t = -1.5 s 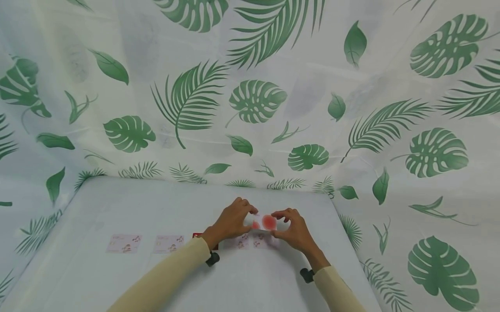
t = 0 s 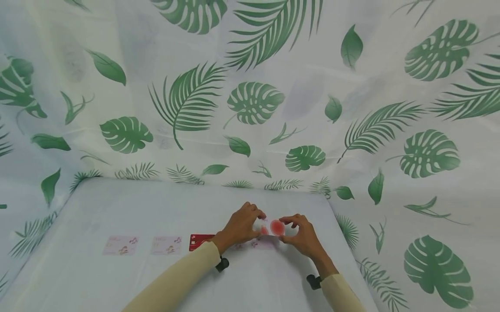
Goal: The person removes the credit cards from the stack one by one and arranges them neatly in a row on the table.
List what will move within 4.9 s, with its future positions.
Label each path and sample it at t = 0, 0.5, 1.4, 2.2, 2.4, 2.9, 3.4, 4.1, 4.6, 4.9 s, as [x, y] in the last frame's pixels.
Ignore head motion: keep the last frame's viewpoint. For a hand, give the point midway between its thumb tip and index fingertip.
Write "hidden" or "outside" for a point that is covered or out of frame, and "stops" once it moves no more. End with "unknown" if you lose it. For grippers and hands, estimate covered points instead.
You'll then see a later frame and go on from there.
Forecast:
white card with red circles: [272, 228] [273, 229] [281, 231] [285, 233] [286, 234] [290, 234] [291, 238] stops
left hand: [272, 225] [273, 225] [280, 226] [284, 231] [286, 231] [289, 231] [290, 235] stops
right hand: [287, 227] [288, 228] [295, 231] [300, 233] [301, 234] [305, 234] [307, 238] [307, 240] stops

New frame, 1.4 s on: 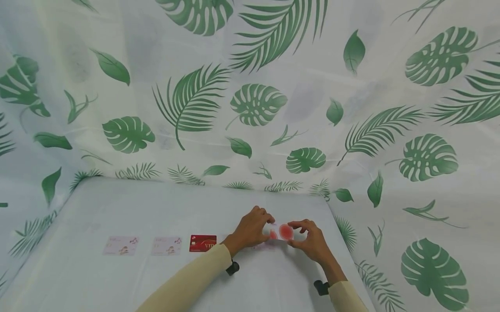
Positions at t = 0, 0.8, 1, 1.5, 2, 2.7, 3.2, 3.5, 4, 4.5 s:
white card with red circles: [281, 232] [285, 234] [286, 235] [290, 236] [292, 240] [292, 243] stops
left hand: [280, 228] [285, 232] [286, 232] [289, 232] [291, 237] [291, 240] [290, 240] [290, 240] [290, 236] [286, 227]
right hand: [295, 232] [300, 234] [302, 235] [305, 236] [307, 239] [306, 242] [305, 242] [305, 243] [305, 236] [296, 224]

